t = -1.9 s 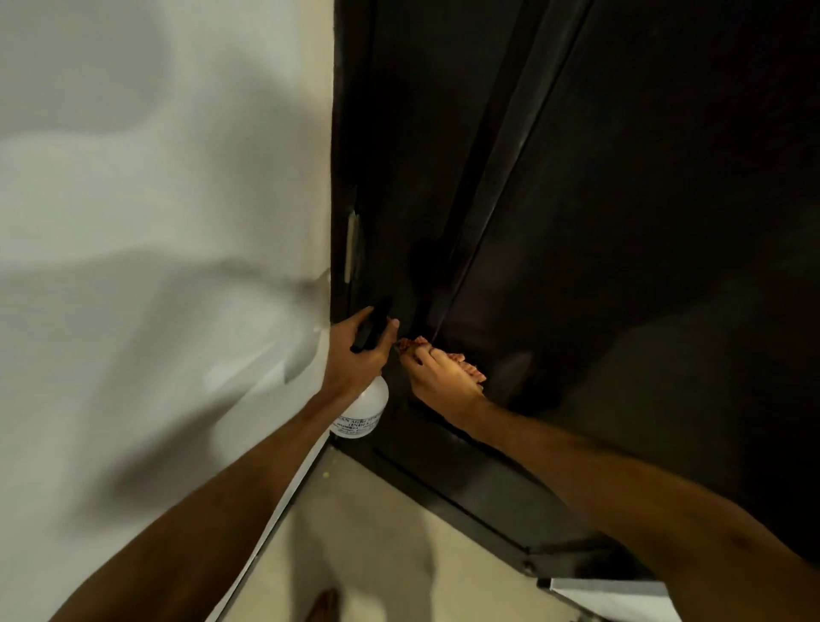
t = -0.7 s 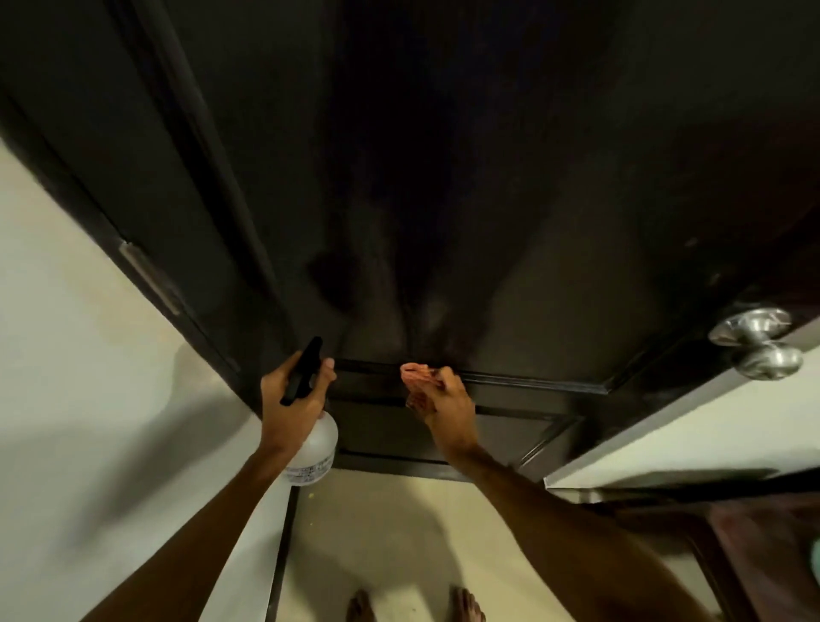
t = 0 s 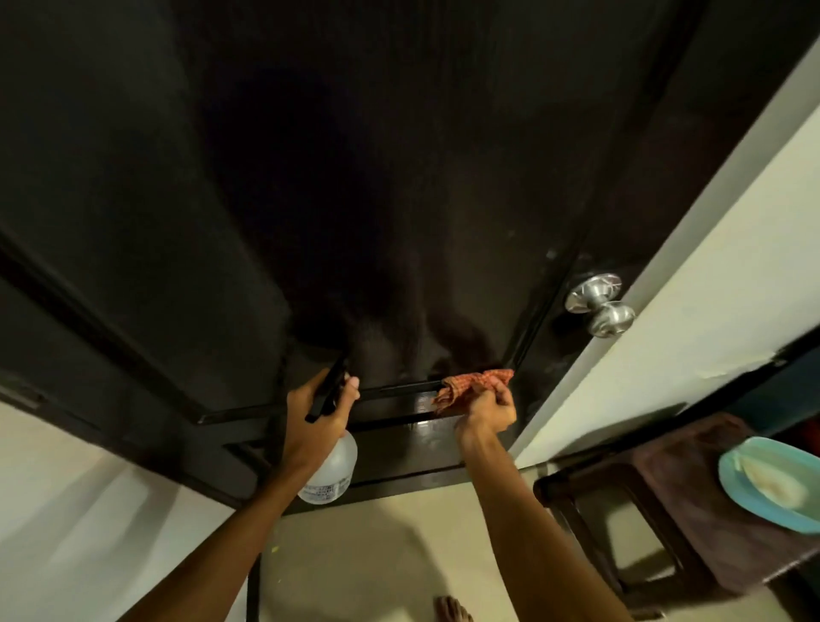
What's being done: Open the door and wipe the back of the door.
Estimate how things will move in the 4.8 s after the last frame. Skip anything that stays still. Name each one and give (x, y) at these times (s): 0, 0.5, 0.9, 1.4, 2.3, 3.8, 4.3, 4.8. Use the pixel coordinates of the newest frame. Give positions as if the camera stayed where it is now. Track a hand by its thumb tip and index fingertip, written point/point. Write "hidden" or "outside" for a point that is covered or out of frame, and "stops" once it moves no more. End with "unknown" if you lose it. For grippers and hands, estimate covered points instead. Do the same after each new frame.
white spray bottle with black trigger: (331, 444) (426, 420) (474, 420) (513, 409) (504, 362) (505, 304) (500, 274) (511, 316)
red checked cloth: (470, 387) (508, 370) (570, 362) (553, 356) (631, 240) (664, 63) outside (734, 82)
left hand: (355, 378)/(354, 384) (456, 360)/(452, 370) (510, 363)/(498, 380) (549, 350)/(544, 358) (551, 279)/(545, 301) (551, 193)/(546, 208) (542, 147)/(534, 161) (556, 211)/(552, 226)
right hand: (474, 395)/(484, 378) (505, 378)/(515, 358) (575, 367)/(590, 356) (555, 360)/(573, 346) (621, 255)/(643, 229) (643, 108)/(677, 40) outside (702, 115)/(740, 76)

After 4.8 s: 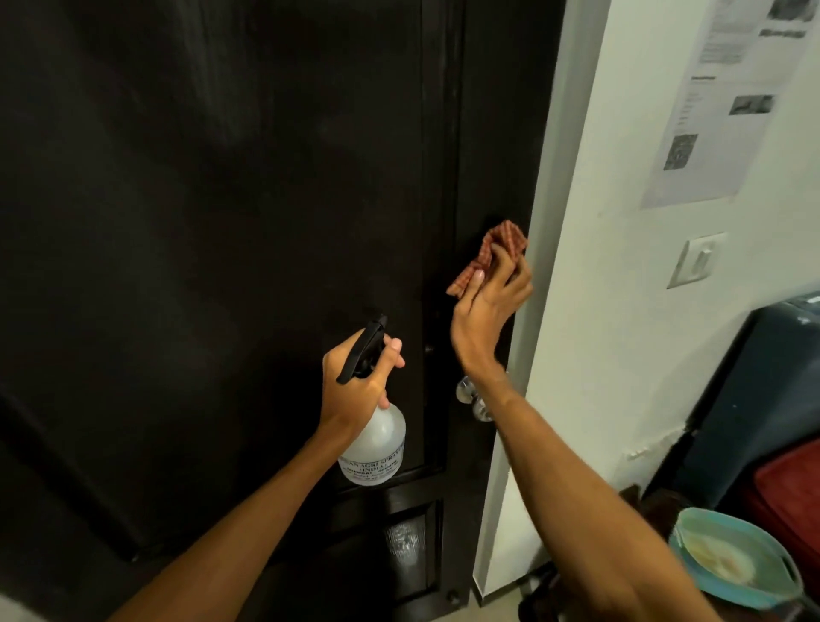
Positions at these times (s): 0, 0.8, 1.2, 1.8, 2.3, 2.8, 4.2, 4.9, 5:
white spray bottle with black trigger: (372, 415) (427, 490) (429, 489) (421, 496) (417, 495) (412, 497) (416, 497) stops
red checked cloth: (492, 255) (521, 421) (481, 371) (478, 441) (501, 393) (509, 385) (487, 375) (501, 380) (497, 377)
left hand: (391, 340)/(393, 350) (455, 419)/(453, 441) (460, 421)/(459, 436) (446, 431)/(448, 441) (442, 428)/(441, 440) (436, 430)/(435, 439) (441, 427)/(441, 442) stops
right hand: (481, 273)/(495, 252) (532, 417)/(514, 395) (485, 401)/(477, 375) (503, 412)/(493, 402) (453, 427)/(449, 412) (510, 395)/(499, 383) (500, 393)/(481, 378) (507, 400)/(492, 381) (499, 393)/(484, 378)

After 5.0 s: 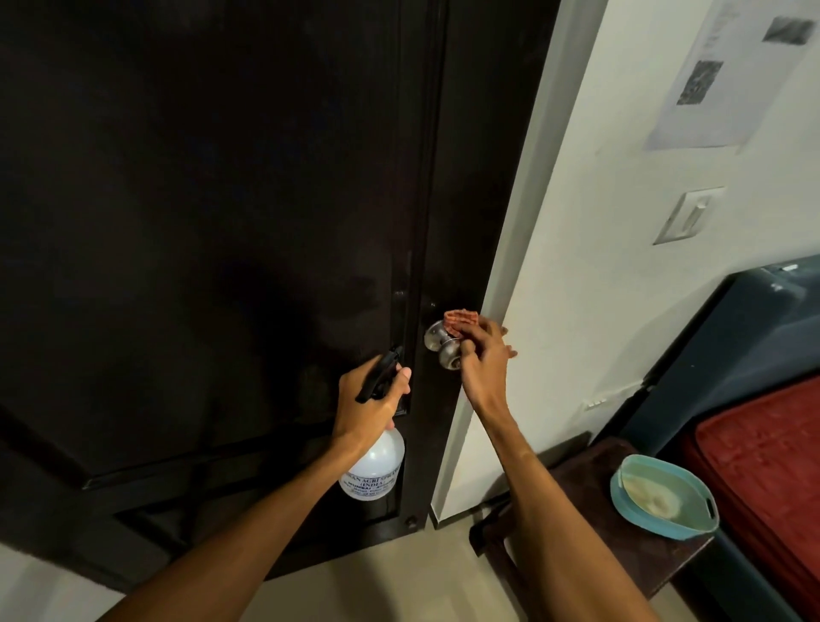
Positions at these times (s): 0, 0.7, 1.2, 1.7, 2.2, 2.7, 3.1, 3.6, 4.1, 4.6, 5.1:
white spray bottle with black trigger: (374, 437) (366, 436) (353, 440) (344, 438) (348, 438) (359, 430) (367, 427) (364, 432) (385, 436) (391, 438) (385, 435)
red checked cloth: (466, 324) (448, 332) (436, 422) (404, 367) (410, 372) (473, 335) (440, 341) (462, 343) (490, 364) (456, 382) (464, 359)
left hand: (403, 371)/(402, 386) (391, 369)/(392, 381) (377, 374)/(377, 385) (370, 370)/(371, 379) (376, 373)/(377, 382) (387, 364)/(386, 374) (394, 361)/(394, 372) (391, 367)/(390, 379) (416, 370)/(417, 380) (421, 377)/(423, 387) (414, 370)/(416, 378)
right hand: (466, 341)/(453, 325) (429, 377)/(423, 360) (449, 424)/(447, 396) (415, 372)/(423, 354) (418, 377)/(424, 359) (479, 356)/(466, 340) (444, 347)/(435, 346) (460, 375)/(450, 342) (477, 380)/(481, 361) (453, 407)/(449, 376) (448, 372)/(439, 345)

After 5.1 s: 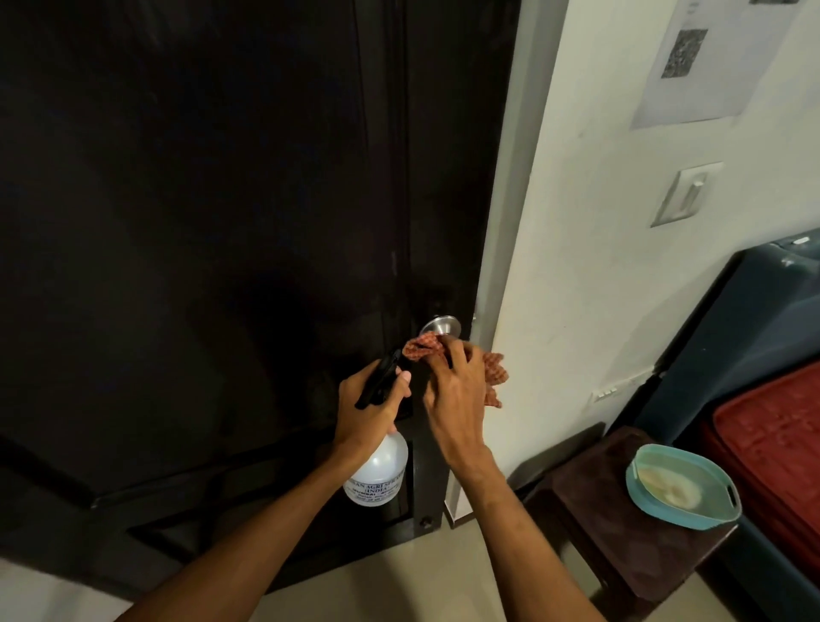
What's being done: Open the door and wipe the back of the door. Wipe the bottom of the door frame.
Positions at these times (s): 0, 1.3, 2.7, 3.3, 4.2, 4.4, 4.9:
white spray bottle with black trigger: (377, 442) (354, 469) outside hidden outside outside outside
red checked cloth: (455, 359) (454, 392) (194, 518) outside outside outside outside
left hand: (403, 374)/(405, 382) (377, 398)/(377, 409) (105, 597)/(115, 600) unknown
right hand: (439, 373)/(428, 346) (431, 408)/(417, 377) (214, 525)/(184, 518) outside outside outside outside

